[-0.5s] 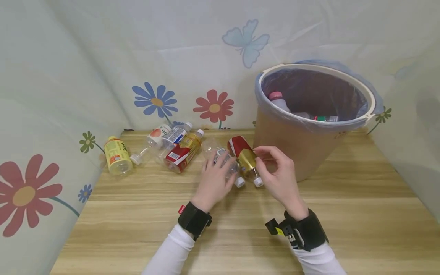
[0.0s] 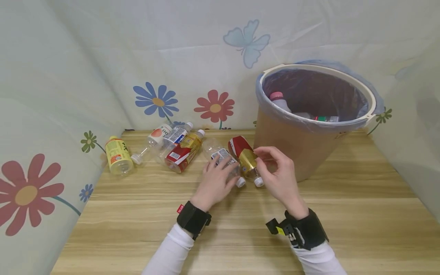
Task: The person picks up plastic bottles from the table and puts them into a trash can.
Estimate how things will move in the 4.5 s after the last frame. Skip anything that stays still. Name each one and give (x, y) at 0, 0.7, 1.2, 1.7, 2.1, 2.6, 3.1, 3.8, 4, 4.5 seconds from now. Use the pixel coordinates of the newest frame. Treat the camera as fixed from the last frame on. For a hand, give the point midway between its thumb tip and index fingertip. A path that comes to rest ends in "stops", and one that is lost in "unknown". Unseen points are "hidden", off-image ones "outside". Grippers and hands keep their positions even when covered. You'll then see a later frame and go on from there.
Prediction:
clear bottle with blue and white label: (223, 159) (218, 164) (215, 173) (217, 168) (216, 169) (215, 167) (235, 159) (262, 171) (262, 169) (263, 177)
left hand: (242, 169) (234, 181) (225, 175) (221, 169) (215, 168) (215, 161) (224, 150) (244, 156) (246, 158) (249, 162)
right hand: (259, 156) (258, 157) (258, 157) (259, 157) (258, 157) (256, 158) (253, 155) (255, 148) (255, 149) (252, 149)

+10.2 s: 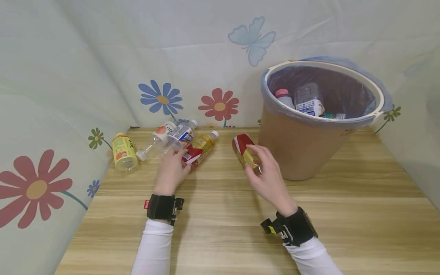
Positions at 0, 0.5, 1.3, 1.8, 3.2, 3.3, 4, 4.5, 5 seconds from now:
red and gold drink bottle: (199, 150) (204, 158) (207, 156) (206, 151) (247, 151) (247, 151) (249, 156) (248, 158) (252, 153)
left hand: (193, 157) (201, 158) (207, 158) (206, 152) (244, 150) (245, 151) (243, 154) (238, 154) (235, 149)
right hand: (248, 155) (249, 155) (248, 155) (248, 155) (262, 142) (263, 143) (255, 147) (251, 151) (255, 148)

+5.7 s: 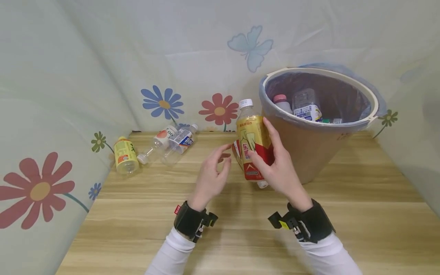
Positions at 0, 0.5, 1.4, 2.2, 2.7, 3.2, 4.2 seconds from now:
red and gold drink bottle: (254, 143) (303, 82) (338, 95) (332, 103) stops
left hand: (234, 151) (260, 137) (291, 129) (266, 136) (231, 145) (215, 149) (180, 146)
right hand: (259, 137) (313, 79) (344, 77) (325, 98) (284, 141) (259, 153) (247, 159)

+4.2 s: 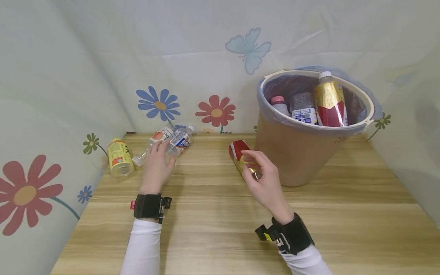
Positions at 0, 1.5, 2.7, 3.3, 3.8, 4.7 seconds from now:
clear bottle with blue, white and orange label: (177, 143) (179, 143) (196, 160) (200, 164) (207, 164) (230, 148)
clear bottle with white peach label: (157, 140) (157, 140) (182, 148) (185, 150) (187, 152) (189, 165)
left hand: (176, 147) (176, 155) (197, 162) (199, 167) (206, 160) (220, 146)

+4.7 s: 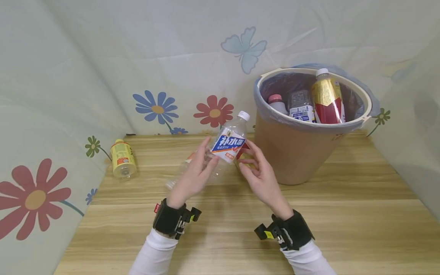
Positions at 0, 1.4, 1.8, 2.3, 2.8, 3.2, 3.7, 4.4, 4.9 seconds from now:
clear bottle with blue, white and orange label: (225, 148) (234, 155) (236, 154) (245, 145) (276, 91) (314, 59) (285, 91) (284, 95) (284, 95)
clear bottle with white peach label: (186, 166) (223, 187) (232, 188) (237, 185) stops
left hand: (218, 146) (230, 157) (227, 154) (221, 148) (238, 146) (246, 145) (239, 146) (232, 146) (222, 153)
right hand: (245, 152) (243, 153) (245, 152) (254, 142) (287, 93) (321, 60) (301, 70) (284, 114) (260, 151)

